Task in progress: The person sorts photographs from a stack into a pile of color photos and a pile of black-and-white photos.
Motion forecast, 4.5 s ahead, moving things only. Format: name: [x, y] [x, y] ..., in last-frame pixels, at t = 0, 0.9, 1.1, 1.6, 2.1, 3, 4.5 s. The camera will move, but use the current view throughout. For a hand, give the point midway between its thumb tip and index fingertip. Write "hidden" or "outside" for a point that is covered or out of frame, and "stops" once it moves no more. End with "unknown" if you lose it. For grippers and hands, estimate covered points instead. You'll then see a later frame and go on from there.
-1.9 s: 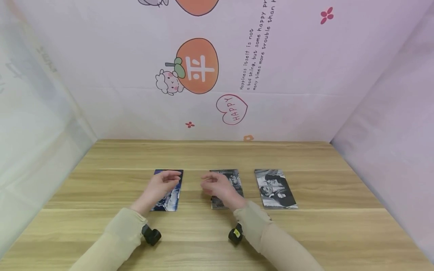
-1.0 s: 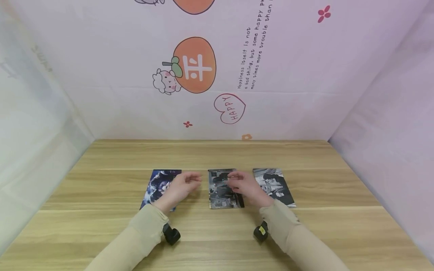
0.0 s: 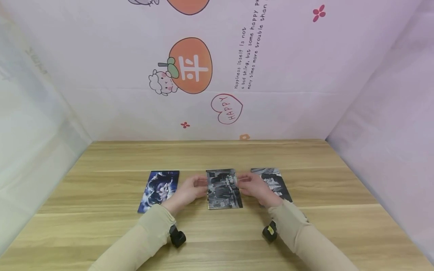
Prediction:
black-and-white street scene photo: [224, 189] [222, 189] [222, 188] [225, 189] [231, 192] [252, 190] [272, 186]
left hand: [212, 184] [211, 185] [211, 184] [212, 186] [217, 188] [239, 188] [260, 185]
right hand: [242, 180] [241, 181] [241, 180] [242, 181] [247, 183] [268, 182] [288, 180]

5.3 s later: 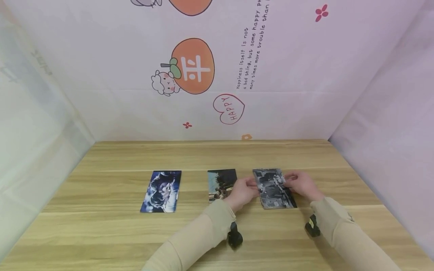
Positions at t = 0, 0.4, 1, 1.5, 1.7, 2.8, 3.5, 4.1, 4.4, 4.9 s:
left hand: [263, 185] [257, 179] [245, 179] [235, 179] [228, 179] [210, 184] [213, 186] [213, 186] [211, 186] [206, 189]
right hand: [290, 182] [291, 177] [279, 177] [266, 178] [260, 179] [246, 181] [243, 181] [244, 181] [243, 183] [236, 184]

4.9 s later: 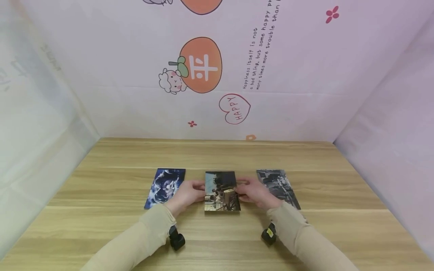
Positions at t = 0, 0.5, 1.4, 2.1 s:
color photo with blue sky and dark trees: [221, 190] [206, 186] [169, 186] [167, 188]
left hand: [210, 189] [195, 181] [159, 184] [157, 186]
right hand: [240, 184] [225, 180] [190, 179] [188, 182]

